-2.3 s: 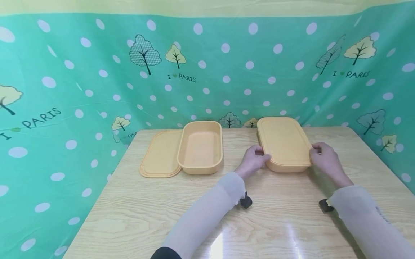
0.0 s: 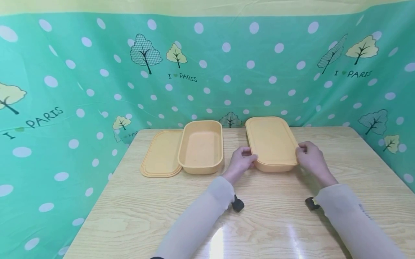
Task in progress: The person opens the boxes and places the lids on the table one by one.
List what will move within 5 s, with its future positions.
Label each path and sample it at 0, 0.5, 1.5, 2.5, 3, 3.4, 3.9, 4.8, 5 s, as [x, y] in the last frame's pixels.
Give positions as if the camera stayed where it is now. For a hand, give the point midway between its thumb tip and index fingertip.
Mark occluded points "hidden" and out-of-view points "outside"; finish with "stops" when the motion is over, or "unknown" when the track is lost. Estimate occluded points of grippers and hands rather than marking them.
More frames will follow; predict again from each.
right hand: [299, 146] [297, 147] [293, 146] [290, 145] [290, 145] [289, 144] [289, 145] [287, 147] [286, 147]

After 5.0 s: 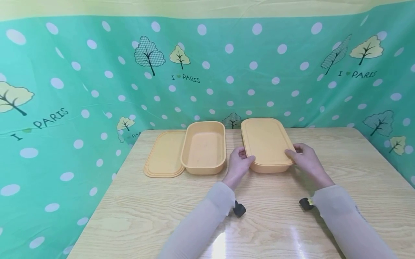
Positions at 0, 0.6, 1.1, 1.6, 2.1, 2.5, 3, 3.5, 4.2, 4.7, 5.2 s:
right hand: [289, 147] [289, 146] [291, 147] [291, 147] [291, 147] [291, 147] [293, 143] [285, 145] [274, 150] [267, 156] [262, 164]

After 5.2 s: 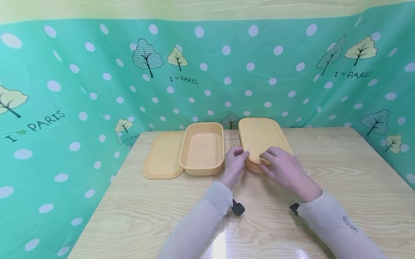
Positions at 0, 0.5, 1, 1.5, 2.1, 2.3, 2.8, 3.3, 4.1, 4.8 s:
right hand: [260, 164] [262, 165] [263, 164] [264, 164] [265, 163] [266, 163] stops

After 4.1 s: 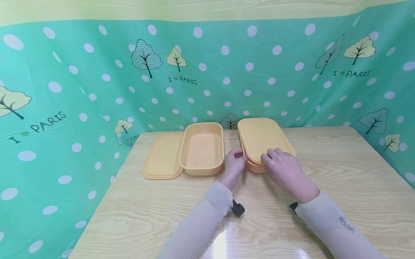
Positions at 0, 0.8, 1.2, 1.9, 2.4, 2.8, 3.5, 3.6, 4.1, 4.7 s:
large peach plastic lid: [266, 140] [266, 139] [265, 139] [266, 138] [266, 137] [267, 136] [267, 133] [266, 132] [266, 130] [267, 128]
right hand: [269, 164] [268, 164] [268, 164] [269, 162] [270, 161] [271, 160] [274, 158] [274, 158] [277, 157] [279, 154]

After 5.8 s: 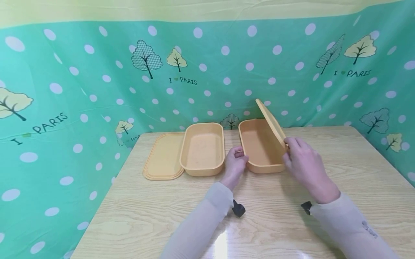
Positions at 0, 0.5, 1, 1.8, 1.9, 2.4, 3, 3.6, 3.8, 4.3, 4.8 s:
large peach plastic lid: [272, 124] [279, 123] [285, 124] [291, 124] [291, 124] [295, 124] [300, 125] [305, 126] [306, 127] [308, 128] [310, 129]
right hand: [287, 148] [294, 146] [298, 145] [305, 143] [306, 143] [311, 142] [320, 142] [325, 144] [326, 145] [329, 146] [331, 148]

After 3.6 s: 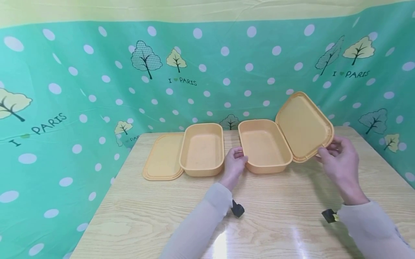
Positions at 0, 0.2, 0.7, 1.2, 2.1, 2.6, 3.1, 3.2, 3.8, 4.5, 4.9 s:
large peach plastic lid: [304, 127] [306, 127] [307, 129] [309, 130] [311, 132] [313, 134] [313, 138] [313, 138] [314, 141] [314, 145] [314, 146]
right hand: [324, 144] [325, 145] [328, 147] [330, 148] [331, 151] [333, 153] [331, 153] [330, 153] [331, 155] [331, 158] [331, 159]

